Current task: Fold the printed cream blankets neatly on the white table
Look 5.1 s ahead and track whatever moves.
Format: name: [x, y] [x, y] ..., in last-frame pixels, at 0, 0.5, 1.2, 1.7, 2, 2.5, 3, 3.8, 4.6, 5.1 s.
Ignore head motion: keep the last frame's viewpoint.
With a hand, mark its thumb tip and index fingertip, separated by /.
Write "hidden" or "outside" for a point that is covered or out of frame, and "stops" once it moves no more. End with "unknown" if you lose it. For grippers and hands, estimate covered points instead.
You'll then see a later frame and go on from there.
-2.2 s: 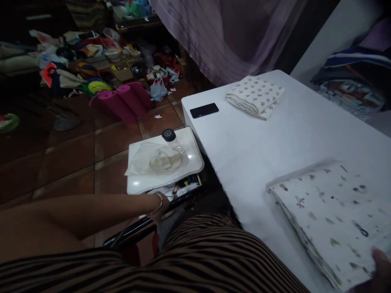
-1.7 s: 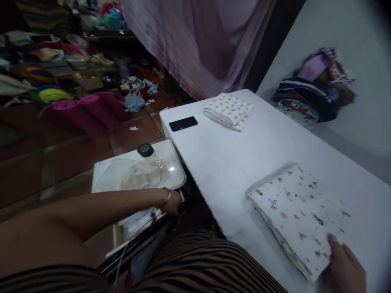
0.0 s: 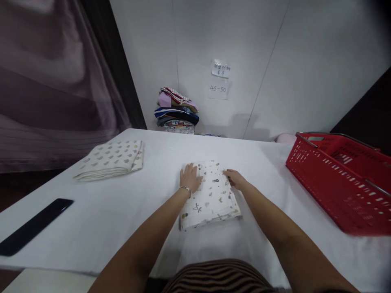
left hand: [200, 177]/[195, 168] [214, 173]/[208, 166] [224, 176]/[219, 167] [204, 172]/[198, 165] [206, 174]/[199, 167] [205, 190]/[198, 179] [205, 203]/[200, 191] [187, 209]/[177, 193] [184, 228]/[187, 219] [189, 226]/[191, 220]
right hand: [223, 172]/[224, 172] [221, 166]/[220, 167] [224, 167]/[222, 163] [209, 175]/[212, 167] [211, 178]/[214, 170] [215, 197]/[216, 185] [224, 209]/[220, 191] [229, 207]/[229, 195] [230, 223]/[224, 217] [231, 220]/[225, 217]

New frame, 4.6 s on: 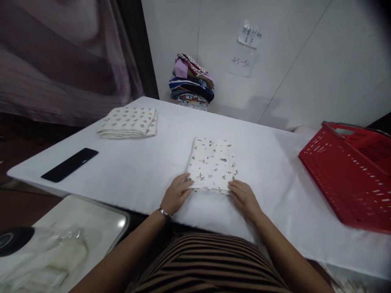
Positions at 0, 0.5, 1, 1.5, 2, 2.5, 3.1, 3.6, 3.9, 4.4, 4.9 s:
left hand: [190, 189]/[193, 183] [195, 188]/[197, 184] [197, 191]/[200, 183] [197, 188]/[201, 185] [198, 189]/[203, 182] [198, 190]/[204, 182] [225, 191]/[231, 185] [225, 191]/[230, 184] [229, 195]/[231, 185] [208, 174]/[206, 165] [208, 174]/[207, 165]
right hand: [232, 193]/[227, 187] [233, 190]/[228, 187] [234, 192]/[229, 187] [234, 193]/[230, 187] [237, 188]/[231, 183] [237, 192]/[231, 187] [240, 183]/[235, 175] [229, 155]/[232, 158] [231, 154]/[232, 157] [229, 151]/[231, 152] [232, 149]/[232, 153]

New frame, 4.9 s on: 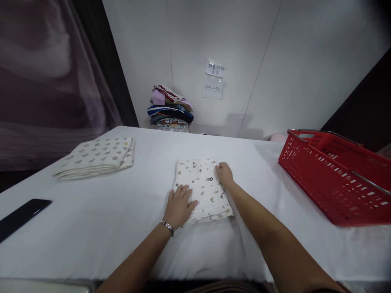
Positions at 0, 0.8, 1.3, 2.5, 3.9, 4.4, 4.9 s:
left hand: [196, 201]/[193, 191] [224, 210]/[220, 195] unknown
right hand: [218, 167]/[218, 171] [214, 172]/[217, 176] [217, 179]/[220, 183] [225, 198]/[225, 202] [221, 193]/[224, 194] stops

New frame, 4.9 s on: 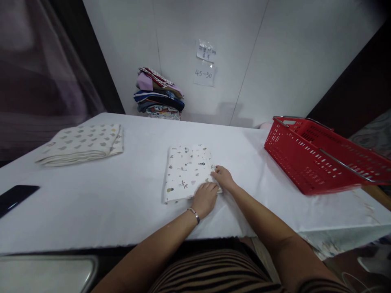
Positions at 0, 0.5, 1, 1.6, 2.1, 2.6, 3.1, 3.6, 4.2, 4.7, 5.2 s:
left hand: [216, 195]/[220, 190] [217, 197]/[220, 191] [218, 199]/[221, 190] [205, 191]/[202, 178] [193, 182]/[189, 173] [186, 179]/[181, 169] [185, 178]/[182, 169] [186, 157]/[180, 150] [186, 157]/[180, 150] [184, 182]/[179, 170] [175, 180]/[169, 172]
right hand: [212, 172]/[215, 175] [213, 168]/[214, 172] [211, 167]/[211, 163] [190, 175]/[191, 163] [197, 175]/[203, 165] [189, 163]/[196, 152] [194, 160]/[201, 152] [192, 159]/[200, 152] [191, 154]/[198, 147] [198, 176]/[203, 165] [208, 174]/[212, 163]

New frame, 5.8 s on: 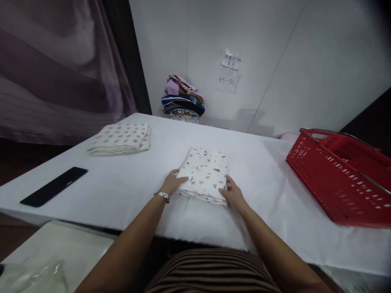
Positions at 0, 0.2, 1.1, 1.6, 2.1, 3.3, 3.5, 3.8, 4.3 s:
folded cream blanket with small mixed prints: [205, 173] [203, 174] [200, 174] [200, 174] [200, 175] [186, 178] [195, 180] [197, 181] [195, 174]
left hand: [188, 179]/[180, 172] [184, 180]/[177, 174] [175, 196]/[177, 184] [171, 194]/[177, 186] [178, 180]/[173, 178] [166, 160]/[158, 157] [183, 155]/[177, 151] [183, 155]/[178, 155] [181, 160]/[174, 152]
right hand: [221, 188]/[227, 176] [217, 191]/[222, 178] [217, 203]/[207, 194] [217, 208]/[208, 199] [222, 170]/[228, 163] [216, 177]/[220, 169] [223, 192]/[229, 181] [228, 188]/[237, 181] [224, 180]/[232, 173]

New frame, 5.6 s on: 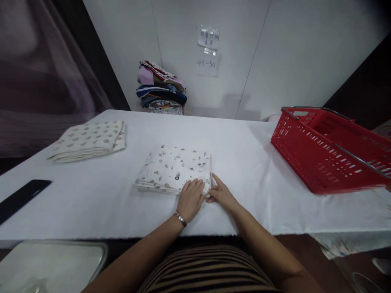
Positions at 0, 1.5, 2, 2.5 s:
left hand: [203, 194]/[206, 184] [198, 193]/[204, 183] [199, 196]/[206, 185] [193, 195]/[196, 188]
right hand: [207, 192]/[212, 174] [210, 157]/[204, 153] [213, 157]/[208, 153] [210, 189]/[206, 182]

